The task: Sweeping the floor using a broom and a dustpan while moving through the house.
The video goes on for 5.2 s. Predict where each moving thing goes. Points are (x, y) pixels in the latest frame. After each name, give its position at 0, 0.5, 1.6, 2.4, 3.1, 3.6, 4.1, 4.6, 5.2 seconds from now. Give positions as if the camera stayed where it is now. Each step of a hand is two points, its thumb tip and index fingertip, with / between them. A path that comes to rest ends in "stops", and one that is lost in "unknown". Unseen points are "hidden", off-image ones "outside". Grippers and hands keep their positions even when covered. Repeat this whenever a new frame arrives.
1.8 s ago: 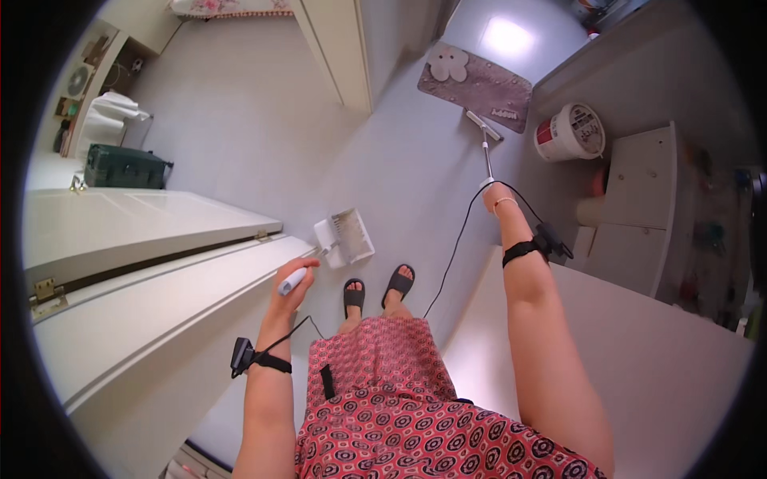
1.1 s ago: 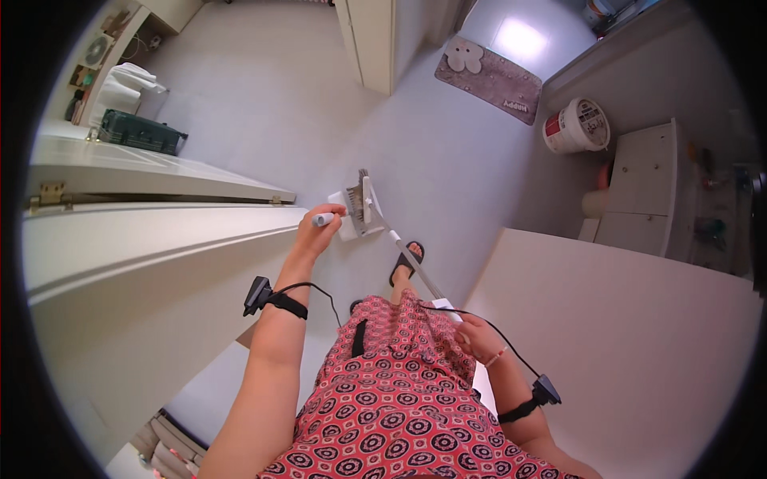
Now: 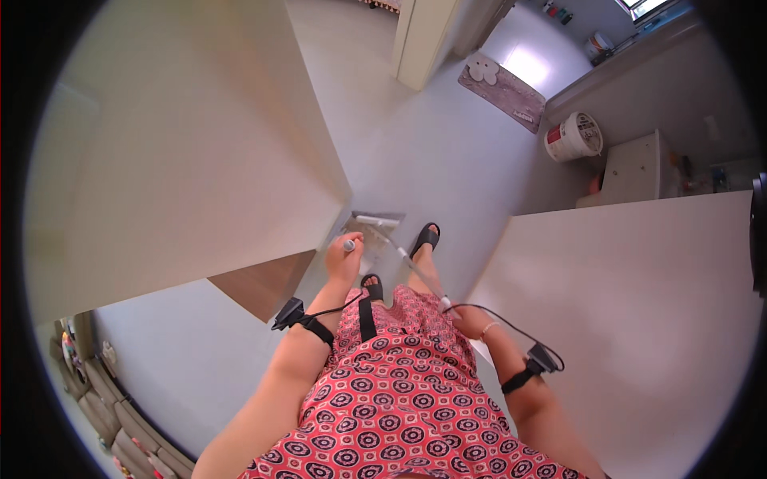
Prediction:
white long-handled broom: (401, 253) (475, 166) (444, 143) (385, 238) (439, 214) (359, 260) (410, 237) (352, 258) (395, 271)
white long-handled dustpan: (363, 243) (398, 206) (377, 188) (336, 217) (335, 232) (316, 249) (316, 253) (306, 246) (294, 273)
left hand: (360, 241)/(361, 237) (381, 221)/(383, 218) (332, 200)/(336, 197) (312, 206)/(315, 205) (315, 234)/(319, 230) (312, 247)/(314, 242) (299, 272)/(304, 268) (296, 263)/(301, 258) (249, 304)/(250, 299)
right hand: (458, 321)/(450, 310) (509, 250)/(511, 235) (462, 230)/(463, 212) (448, 315)/(448, 299) (460, 281)/(460, 280) (433, 322)/(428, 314) (451, 308)/(449, 297) (429, 311)/(422, 310) (469, 354)/(468, 333)

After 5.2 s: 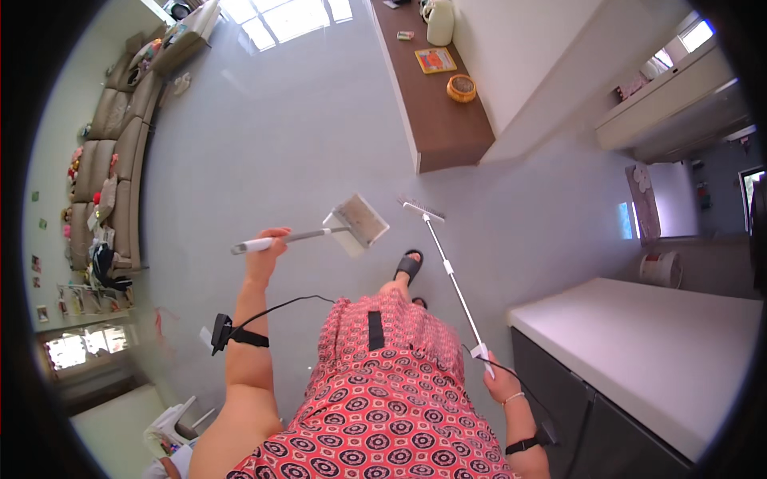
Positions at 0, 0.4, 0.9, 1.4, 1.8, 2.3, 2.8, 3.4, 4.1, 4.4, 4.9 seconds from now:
white long-handled broom: (448, 267) (426, 295) (441, 282) (432, 222) (436, 216) (424, 191) (416, 195) (406, 181) (398, 145) (399, 136) (387, 121)
white long-handled dustpan: (352, 226) (322, 236) (335, 235) (339, 231) (328, 239) (321, 202) (330, 192) (343, 179) (336, 156) (318, 159) (294, 139)
left hand: (283, 239)/(287, 234) (251, 265)/(253, 258) (280, 278)/(283, 271) (292, 268)/(295, 262) (282, 288)/(284, 281) (288, 253)/(289, 247) (304, 219)/(306, 215) (333, 177)/(333, 180) (332, 164)/(333, 165) (295, 173)/(298, 172) (280, 162)/(284, 160)
right hand: (489, 374)/(493, 354) (491, 394)/(492, 380) (484, 362)/(486, 346) (474, 293)/(474, 279) (489, 278)/(489, 265) (482, 256)/(481, 245) (467, 263)/(468, 257) (463, 248)/(465, 233) (455, 203)/(456, 192) (468, 179)/(466, 167) (447, 166)/(443, 159)

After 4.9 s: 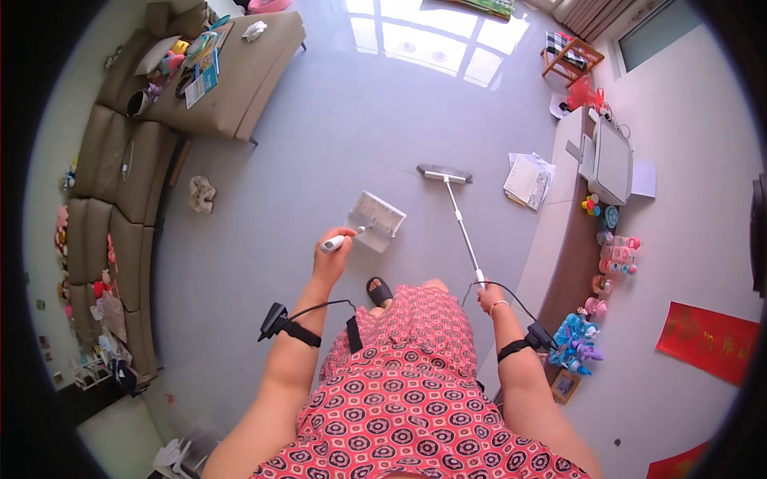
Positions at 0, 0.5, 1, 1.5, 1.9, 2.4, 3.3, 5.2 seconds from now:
white long-handled broom: (459, 216) (397, 220) (439, 193) (441, 161) (443, 143) (459, 146) (436, 151) (327, 130)
white long-handled dustpan: (373, 223) (303, 223) (397, 176) (401, 159) (397, 140) (396, 132) (353, 145) (256, 200)
left hand: (349, 240)/(353, 238) (287, 243)/(291, 237) (381, 193)/(384, 187) (378, 170)/(381, 165) (359, 160)/(362, 157) (369, 144)/(372, 140) (310, 179)/(314, 176) (237, 235)/(240, 230)
right hand: (480, 293)/(481, 280) (427, 301)/(432, 285) (471, 263)/(474, 248) (467, 229)/(470, 216) (468, 205)/(469, 195) (509, 208)/(504, 200) (520, 186)/(511, 178) (410, 122)/(406, 118)

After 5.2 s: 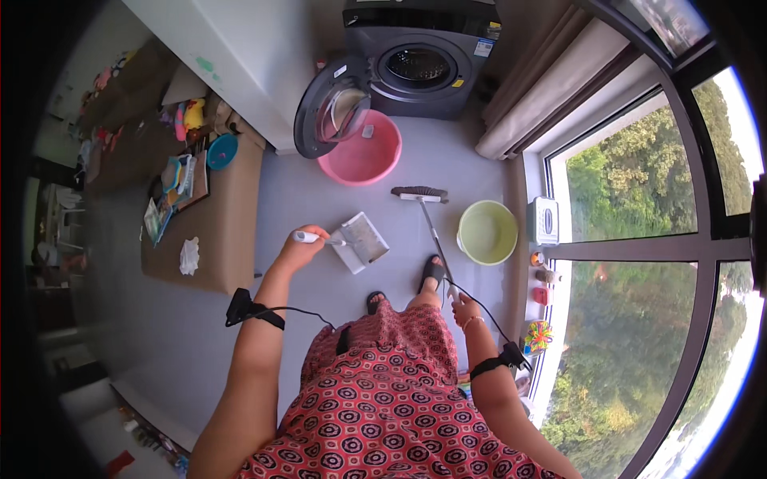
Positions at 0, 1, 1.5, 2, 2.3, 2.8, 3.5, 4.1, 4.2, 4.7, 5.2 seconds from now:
white long-handled broom: (434, 234) (427, 130) (418, 125) (388, 200) (374, 218) (322, 273) (266, 253) (294, 332) (300, 353) (300, 393) (291, 370)
white long-handled dustpan: (355, 243) (326, 188) (318, 207) (298, 262) (290, 292) (283, 339) (274, 393) (281, 418) (285, 418) (292, 417) (303, 419)
left hand: (325, 241)/(330, 239) (278, 234)/(280, 230) (266, 258)/(269, 254) (249, 328)/(248, 322) (252, 348)/(254, 344) (269, 385)/(268, 382) (283, 432)/(280, 428) (284, 429)/(282, 426) (283, 423)/(283, 420) (289, 422)/(288, 420) (309, 436)/(308, 433)
right hand: (454, 302)/(459, 292) (503, 118)/(503, 115) (496, 96)/(489, 98) (474, 161)/(466, 163) (457, 184)/(448, 182) (390, 240)/(384, 239) (320, 232)/(316, 226) (346, 325)/(356, 322) (353, 341)/(355, 336) (339, 374)/(340, 362) (335, 361)/(332, 355)

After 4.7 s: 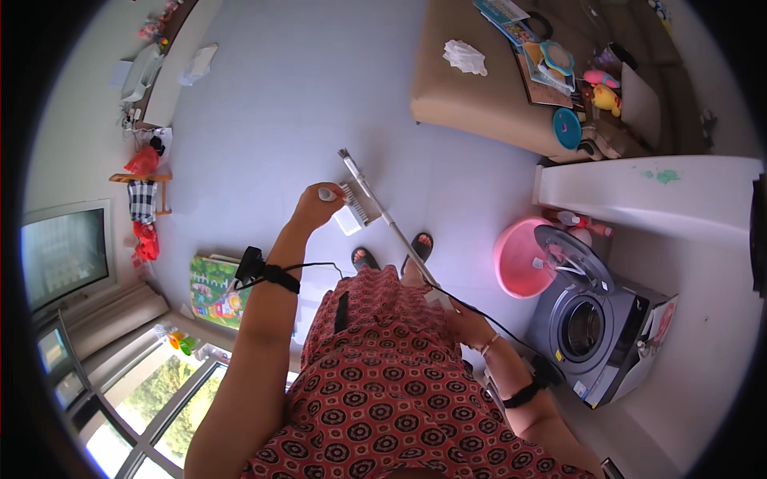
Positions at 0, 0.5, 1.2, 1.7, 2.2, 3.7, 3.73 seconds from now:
white long-handled broom: (387, 219) (397, 186) (401, 204) (344, 241) (381, 247) (323, 218) (329, 223)
white long-handled dustpan: (352, 207) (343, 214) (321, 235) (305, 243) (280, 259) (195, 254) (197, 260)
left hand: (342, 199)/(345, 198) (315, 219)/(317, 216) (306, 248)/(308, 246) (300, 255)/(302, 250) (232, 292)/(234, 288) (156, 336)/(156, 328) (159, 343)/(159, 335)
right hand: (447, 309)/(446, 296) (422, 262)/(422, 250) (438, 289)/(437, 278) (417, 303)/(410, 298) (465, 316)/(460, 295) (393, 272)/(391, 255) (402, 280)/(401, 262)

